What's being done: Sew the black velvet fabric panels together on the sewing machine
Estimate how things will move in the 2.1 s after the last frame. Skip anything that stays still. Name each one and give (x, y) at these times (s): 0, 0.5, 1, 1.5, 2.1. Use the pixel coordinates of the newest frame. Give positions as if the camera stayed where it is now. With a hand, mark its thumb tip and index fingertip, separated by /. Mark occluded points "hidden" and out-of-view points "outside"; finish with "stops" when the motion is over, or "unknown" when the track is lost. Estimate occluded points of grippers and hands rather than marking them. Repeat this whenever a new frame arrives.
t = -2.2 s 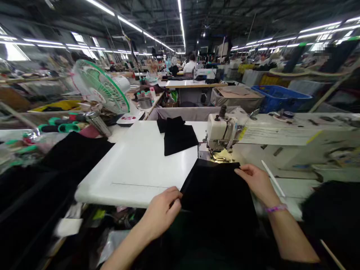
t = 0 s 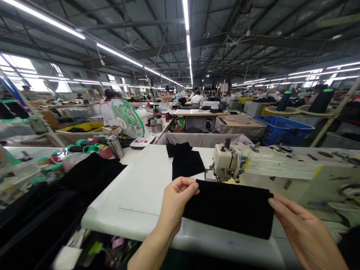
black velvet fabric panel: (232, 208) (218, 201) (218, 204) (186, 207) (198, 229)
left hand: (200, 184)/(195, 184) (194, 182)/(183, 184) (193, 188)/(179, 192) unknown
right hand: (270, 200)/(268, 195) (259, 195)/(258, 194) (257, 192)/(258, 194) (232, 245)/(235, 245) (240, 259)/(228, 253)

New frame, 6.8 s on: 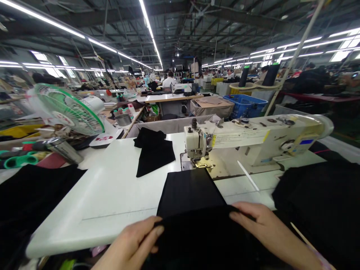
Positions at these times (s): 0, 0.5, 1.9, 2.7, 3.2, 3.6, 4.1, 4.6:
black velvet fabric panel: (192, 214) (189, 194) (175, 210) (192, 203) (173, 202) (178, 206) (181, 195) (179, 181)
left hand: (163, 231)/(164, 238) (170, 178)/(170, 175) (162, 180)/(161, 181) (158, 183)/(147, 185) (160, 162)/(153, 164) (189, 172)/(188, 172) (190, 164)/(190, 163) (196, 218)/(206, 213)
right hand: (228, 213)/(224, 217) (206, 175)/(208, 176) (223, 186)/(226, 183) (219, 180)/(220, 182) (209, 215)/(209, 212) (212, 227)/(201, 226) (211, 215)/(203, 216) (211, 212)/(200, 211)

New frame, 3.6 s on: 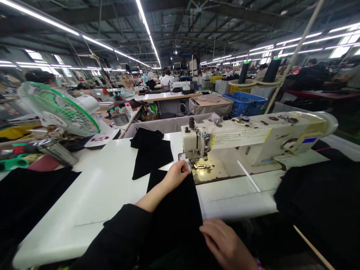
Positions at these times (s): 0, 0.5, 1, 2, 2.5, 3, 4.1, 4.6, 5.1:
black velvet fabric panel: (173, 214) (178, 200) (175, 186) (169, 156) (168, 154) (153, 161) stops
black velvet fabric panel: hidden hidden hidden hidden hidden (251, 225) (236, 257) (202, 232) (189, 222)
left hand: (187, 173)/(186, 174) (188, 165)/(188, 163) (195, 223)/(205, 217) (188, 170)/(193, 170) (175, 162)/(170, 153) (216, 236)/(217, 190) (186, 218)/(189, 226) unknown
right hand: (211, 234)/(199, 232) (210, 219)/(201, 221) (210, 216)/(199, 215) unknown

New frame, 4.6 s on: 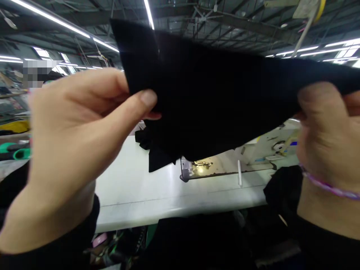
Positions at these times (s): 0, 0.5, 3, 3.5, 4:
black velvet fabric panel: (161, 160) (161, 160) (165, 155) (162, 153) (162, 152)
black velvet fabric panel: (201, 201) (190, 202) hidden hidden (200, 210)

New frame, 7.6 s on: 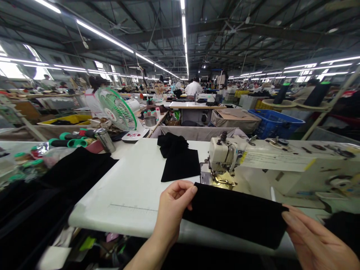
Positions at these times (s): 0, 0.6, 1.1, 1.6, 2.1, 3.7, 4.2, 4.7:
black velvet fabric panel: (236, 214) (236, 209) (200, 213) (204, 213) (203, 203) (196, 159) (190, 163) (184, 162)
left hand: (198, 186)/(193, 191) (197, 188)/(188, 185) (210, 166)/(210, 169) (210, 177)/(211, 175) (213, 175)/(211, 172) (208, 179)/(214, 180) (196, 167)/(190, 156) (209, 208)/(214, 198)

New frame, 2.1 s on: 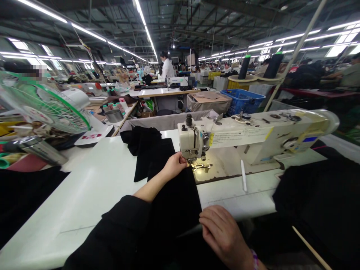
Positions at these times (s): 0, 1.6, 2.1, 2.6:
black velvet fabric panel: (173, 202) (164, 154) (161, 158) (147, 162)
left hand: (187, 165)/(185, 163) (182, 171)/(189, 170) (169, 161)/(162, 150) (177, 208)/(186, 192)

